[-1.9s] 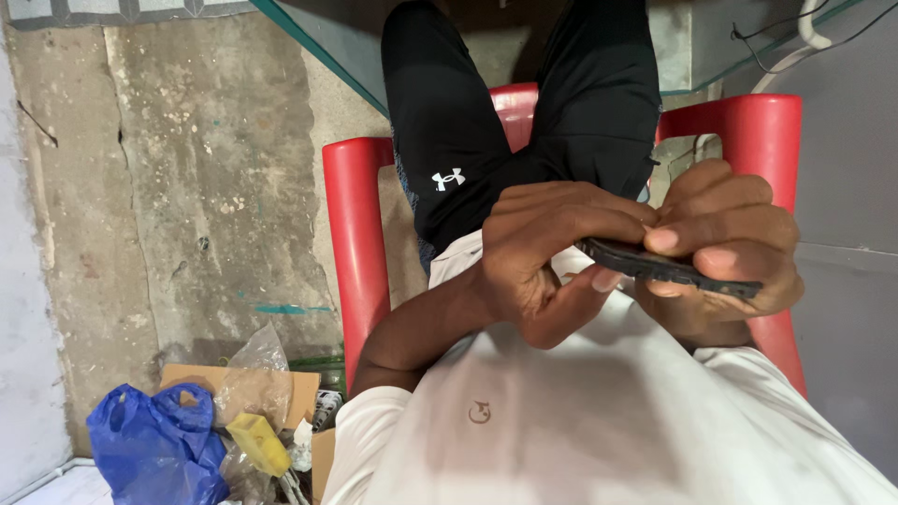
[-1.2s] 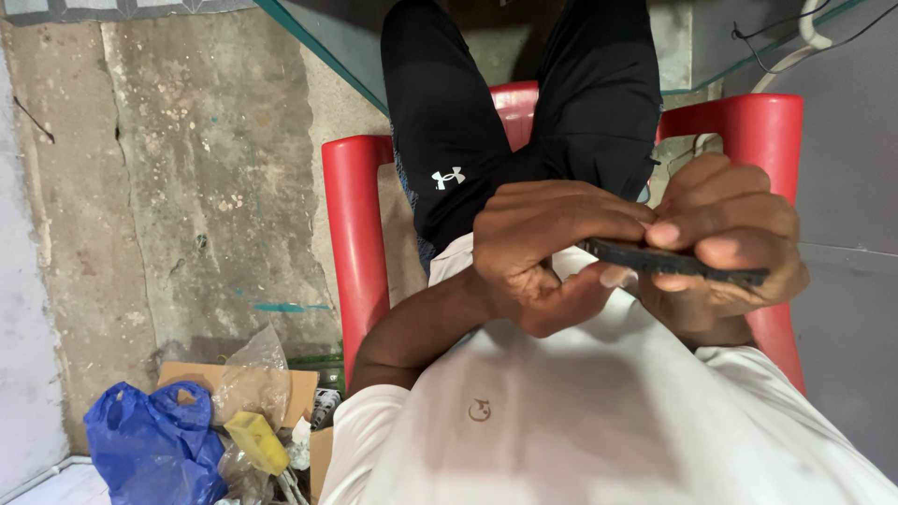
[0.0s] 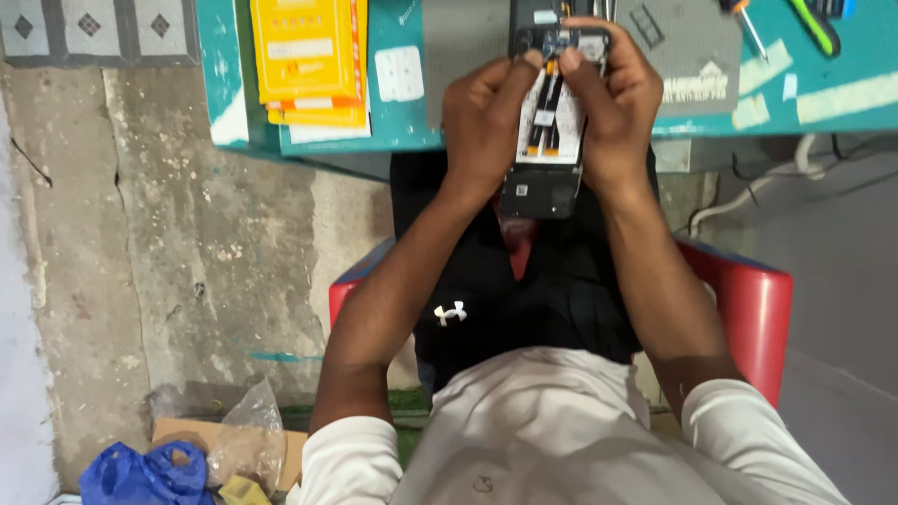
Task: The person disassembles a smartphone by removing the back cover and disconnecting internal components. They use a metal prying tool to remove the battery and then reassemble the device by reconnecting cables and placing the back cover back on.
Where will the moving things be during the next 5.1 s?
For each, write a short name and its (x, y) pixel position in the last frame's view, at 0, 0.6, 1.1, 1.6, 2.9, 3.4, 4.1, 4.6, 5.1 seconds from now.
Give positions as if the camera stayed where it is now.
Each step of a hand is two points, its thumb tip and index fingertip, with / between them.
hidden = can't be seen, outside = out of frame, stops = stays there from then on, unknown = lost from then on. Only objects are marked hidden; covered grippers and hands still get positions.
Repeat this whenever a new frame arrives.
opened black smartphone: (554, 123) (548, 114) (555, 111) (552, 110) (556, 116) (594, 78) (487, 76) (490, 83) (492, 87)
Samsung phone battery: (553, 123) (545, 116) (554, 112) (552, 117) (553, 129) (614, 72) (499, 96) stops
left hand: (534, 60)/(544, 97) (527, 60)/(544, 83) (531, 69)/(551, 92) (535, 77)/(550, 91) (539, 94)/(548, 93) (532, 104)/(535, 99) (514, 84)/(525, 50) (507, 81)/(515, 48) (509, 85)/(519, 60)
right hand: (566, 53)/(564, 28) (559, 52)/(567, 18) (565, 51)/(577, 11) (562, 72)/(581, 31) (571, 93)/(589, 64) (666, 60)/(699, 27) (534, 144)/(554, 103) (560, 122)/(553, 102) (560, 121)/(549, 104)

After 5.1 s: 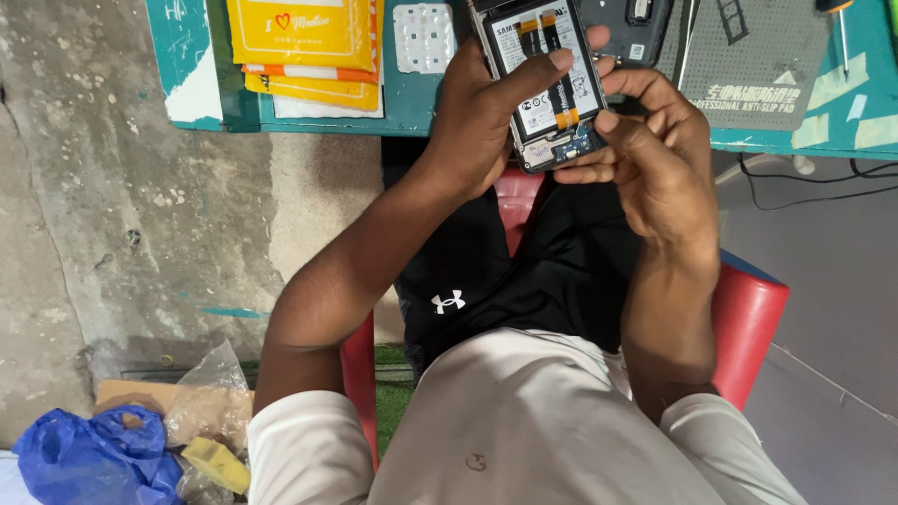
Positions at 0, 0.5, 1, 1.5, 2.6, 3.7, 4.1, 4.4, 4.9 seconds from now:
opened black smartphone: (533, 53) (530, 56) (532, 53) (531, 58) (544, 59) (569, 41) (559, 46) (565, 43) (567, 43)
Samsung phone battery: (542, 72) (539, 74) (538, 74) (537, 78) (544, 81) (554, 103) (549, 107) (554, 105) (557, 104)
left hand: (562, 64)/(575, 24) (560, 64)/(574, 32) (553, 58)/(574, 35) (554, 66)/(576, 40) (537, 33)/(577, 23) (517, 38)/(585, 85) (507, 37)/(594, 64) (513, 35)/(598, 77) (513, 40)/(594, 85)
right hand: (609, 113)/(596, 85) (602, 111)/(592, 90) (601, 103)/(597, 94) (588, 139)/(592, 113) (582, 148)/(591, 129) (550, 81)/(583, 40) (554, 56)/(586, 38) (563, 52)/(596, 44) (575, 56)/(600, 50)

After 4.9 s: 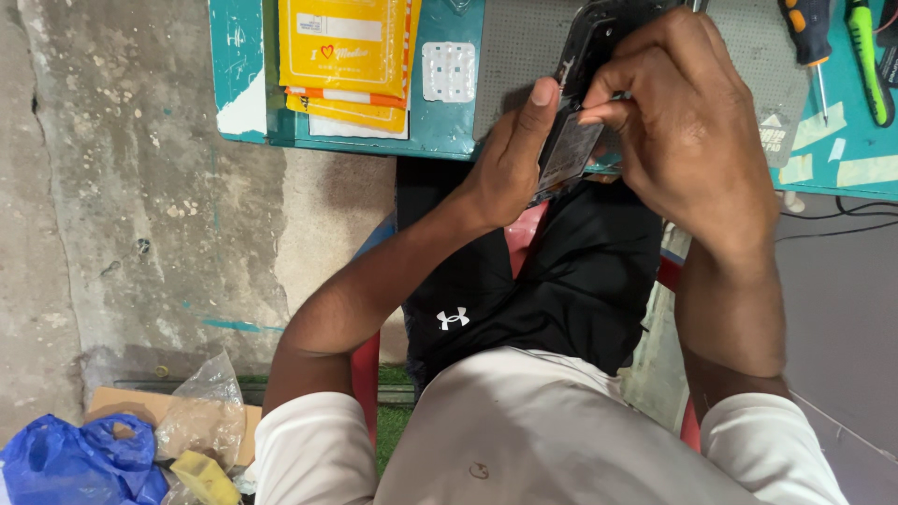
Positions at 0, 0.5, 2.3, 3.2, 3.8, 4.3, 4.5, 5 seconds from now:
opened black smartphone: (579, 93) (571, 95) (556, 126) (581, 122) (587, 118) (595, 119) (589, 120) (582, 117)
Samsung phone battery: (570, 144) (588, 148) hidden (574, 151) (577, 155) (585, 157) (579, 161) (575, 152)
left hand: (534, 88)/(601, 129) (521, 76)/(603, 115) (557, 129)/(601, 128) (574, 115)/(618, 114) (589, 141)/(615, 130) (593, 147)/(620, 135) (587, 140)/(620, 135) (576, 123)/(622, 116)
right hand: (588, 105)/(611, 102) (598, 104)/(630, 94) unknown

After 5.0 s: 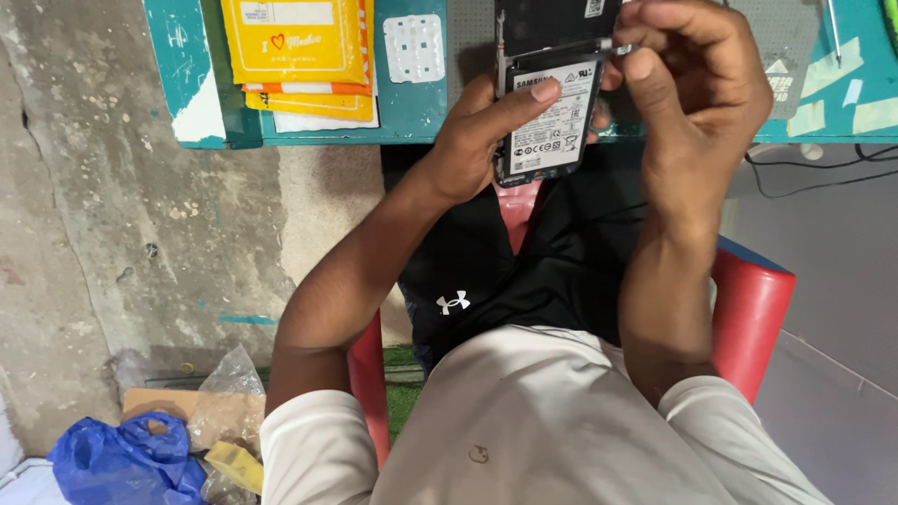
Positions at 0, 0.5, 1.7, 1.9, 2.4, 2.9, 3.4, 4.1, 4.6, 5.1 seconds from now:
opened black smartphone: (551, 77) (550, 82) (540, 80) (541, 84) (538, 91) (529, 86) (529, 84) (537, 82) stops
Samsung phone battery: (547, 116) (546, 122) (537, 116) (532, 118) (525, 124) (518, 118) (521, 118) (532, 115) stops
metal tweezers: hidden hidden (670, 50) (670, 50) (670, 50) (670, 50) (666, 27) (670, 121) (643, 143) (626, 144)
left hand: (542, 85)/(597, 71) (491, 44)/(590, 58) (486, 33)/(585, 64) (480, 22)/(584, 55) (485, 22)/(579, 65) (473, 16)/(574, 57) (475, 17)/(574, 55) (482, 23)/(584, 49) stops
right hand: (627, 60)/(649, 25) (624, 47)/outside (625, 8)/outside (622, 26)/outside (653, 45)/(633, 24) (721, 45)/(694, 16) (736, 33)/(707, 20) (670, 102)/(685, 109) (644, 145)/(651, 151) (619, 158)/(626, 151)

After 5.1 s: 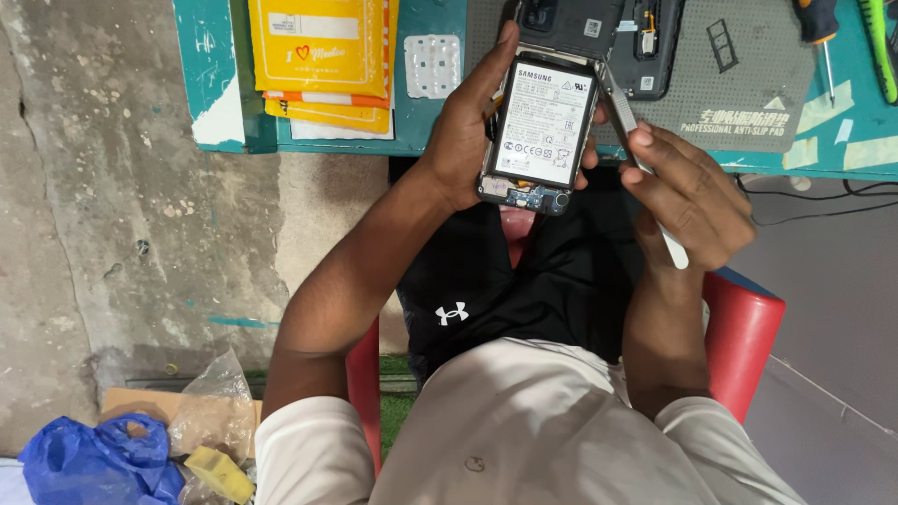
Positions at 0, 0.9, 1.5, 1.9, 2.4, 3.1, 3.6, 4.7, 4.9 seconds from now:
opened black smartphone: (549, 95) (543, 92) (542, 92) (546, 91) (537, 95) (552, 97) (579, 113) stops
Samsung phone battery: (542, 123) (537, 119) (531, 121) (535, 122) (528, 125) (543, 134) (563, 159) stops
metal tweezers: (641, 160) (636, 144) (650, 142) (678, 126) (661, 130) (670, 135) (688, 151) (661, 186) (658, 184)
left hand: (497, 33)/(592, 63) (492, 29)/(588, 61) (496, 25)/(586, 68) (500, 23)/(589, 75) (492, 21)/(585, 70) (493, 43)/(595, 88) (512, 70)/(609, 111) (511, 68)/(606, 121) (515, 68)/(606, 121)
right hand: (625, 172)/(632, 166) (623, 169)/(627, 164) (651, 155)/(644, 170) (660, 137)/(679, 143) (644, 142)/(656, 154) (658, 151)/(673, 165) (680, 169)/(695, 186) (658, 170)/(672, 195) (659, 167)/(671, 192)

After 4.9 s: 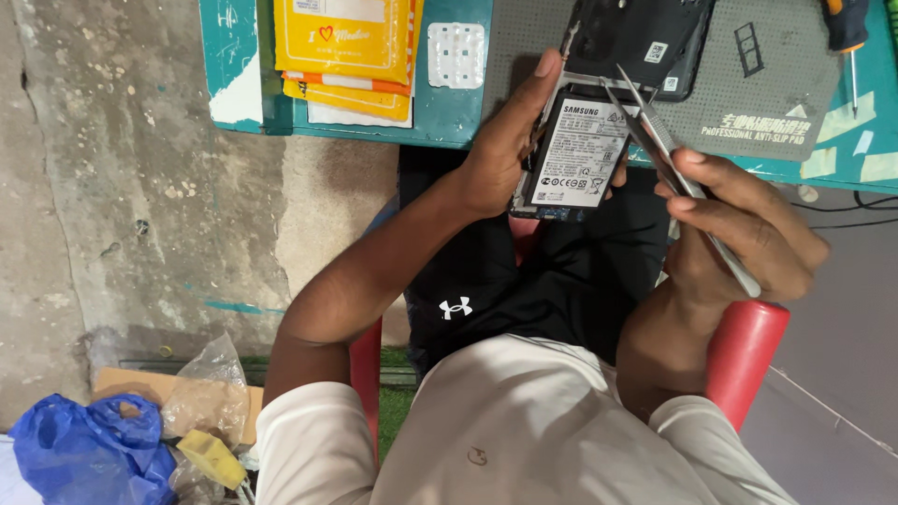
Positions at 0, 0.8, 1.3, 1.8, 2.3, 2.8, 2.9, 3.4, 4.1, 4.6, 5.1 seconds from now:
opened black smartphone: (593, 109) (590, 108) (585, 99) (582, 93) (585, 91) (589, 89) (589, 92) (590, 94) (584, 99) (574, 91) (570, 72)
Samsung phone battery: (579, 153) (579, 154) (576, 140) (575, 132) (577, 136) (583, 134) (584, 135) (581, 138) (577, 145) (576, 127) (586, 105)
metal tweezers: (681, 182) (684, 179) (635, 168) (605, 163) (662, 174) (733, 67) (727, 95) (689, 145) (648, 164) (648, 184) (610, 178)
left hand: (535, 62)/(623, 121) (543, 74)/(627, 123) (531, 56)/(619, 99) (523, 49)/(614, 79) (532, 58)/(616, 75) (540, 52)/(631, 84) (541, 53)/(632, 88) (537, 55)/(616, 76) (537, 74)/(613, 65) (510, 48)/(609, 67) (511, 57)/(611, 52)
right hand: (674, 169)/(684, 195) (668, 157)/(690, 174) (616, 166)/(617, 175) (585, 155)/(597, 168) (590, 134)/(655, 127) (678, 81)/(707, 52) (669, 81)/(686, 62) (651, 95)/(662, 85) (620, 111)/(637, 100) (617, 144)/(612, 146) (539, 160)/(634, 76)

